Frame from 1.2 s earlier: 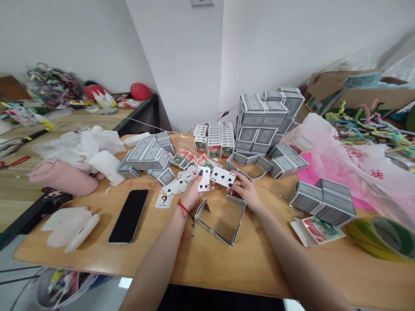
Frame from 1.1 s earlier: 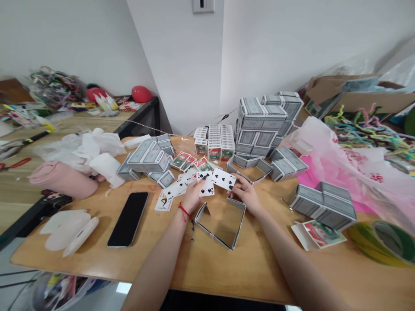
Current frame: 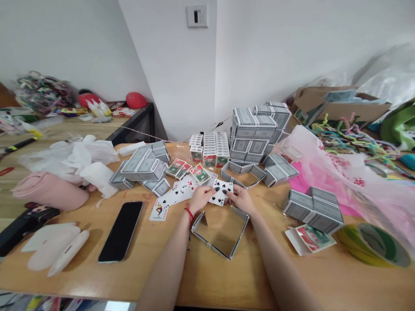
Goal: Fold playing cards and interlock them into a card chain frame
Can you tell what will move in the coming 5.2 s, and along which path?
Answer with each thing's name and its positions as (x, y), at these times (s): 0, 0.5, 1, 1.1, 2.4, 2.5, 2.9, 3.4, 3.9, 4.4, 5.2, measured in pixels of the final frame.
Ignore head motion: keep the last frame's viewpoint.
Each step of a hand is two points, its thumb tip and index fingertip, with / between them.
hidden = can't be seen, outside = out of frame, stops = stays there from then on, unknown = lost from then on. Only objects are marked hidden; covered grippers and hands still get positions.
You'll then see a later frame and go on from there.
left hand: (218, 190)/(213, 199) (216, 193)/(212, 201) (213, 191)/(210, 184) (215, 192)/(214, 189) (214, 191)/(212, 198) (214, 191)/(212, 198) (214, 191)/(211, 198) (214, 191)/(213, 197) (212, 191)/(215, 188) (213, 191)/(215, 189) (220, 191)/(219, 194)

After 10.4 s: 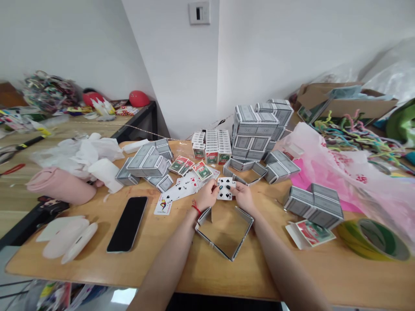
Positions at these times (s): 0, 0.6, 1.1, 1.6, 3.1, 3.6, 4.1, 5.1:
six of spades playing card: (224, 188) (225, 184) (224, 182) (233, 183) (228, 181) (226, 181) (227, 182) (224, 183)
left hand: (219, 188)/(217, 190) (221, 187)/(219, 194) (218, 186)/(217, 191) (224, 191)/(228, 187) (221, 187)/(220, 193) (220, 187)/(219, 192) (224, 189)/(222, 195) (219, 189)/(220, 190)
right hand: (227, 187)/(226, 187) (231, 184)/(228, 185) (230, 185)/(226, 184) (231, 184)/(229, 183) (230, 185)/(227, 182) (230, 186)/(226, 182) (231, 185)/(230, 182) (231, 185)/(230, 174)

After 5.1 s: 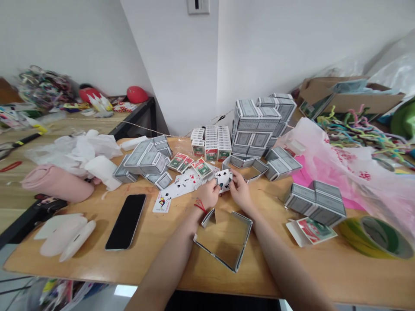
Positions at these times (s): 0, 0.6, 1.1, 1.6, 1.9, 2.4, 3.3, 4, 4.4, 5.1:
left hand: (219, 187)/(219, 188) (215, 182)/(216, 185) (221, 185)/(220, 188) (216, 183)/(216, 185) (220, 186)/(223, 184) (218, 183)/(219, 183) (219, 184)/(221, 183) (220, 184)/(221, 186) (214, 177)/(210, 187) (219, 181)/(216, 189)
right hand: (231, 183)/(229, 172) (228, 182)/(229, 178) (228, 182)/(232, 179) (228, 181)/(226, 180) (228, 182)/(229, 182) (229, 181)/(227, 178) (230, 180)/(228, 180) (231, 180)/(229, 183) (228, 180)/(224, 181) (226, 182)/(224, 185)

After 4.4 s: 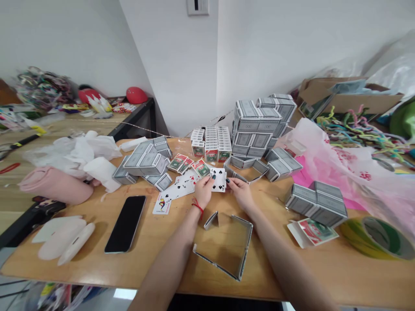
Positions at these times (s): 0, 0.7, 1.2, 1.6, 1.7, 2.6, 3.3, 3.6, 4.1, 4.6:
six of spades playing card: (219, 180) (222, 183) (219, 188) (221, 188) (222, 187) (222, 184) stops
left hand: (214, 178)/(211, 188) (219, 182)/(217, 190) (225, 186)/(222, 186) (222, 183)/(220, 183) (222, 183)/(221, 183) (215, 184)/(221, 181) (221, 183)/(219, 185) stops
right hand: (228, 181)/(225, 182) (226, 183)/(224, 186) (223, 190)/(222, 194) (225, 187)/(223, 188) (227, 185)/(224, 186) (232, 186)/(225, 184) (230, 188)/(224, 182) (229, 189)/(222, 181) (228, 186)/(225, 183) (228, 187)/(225, 184)

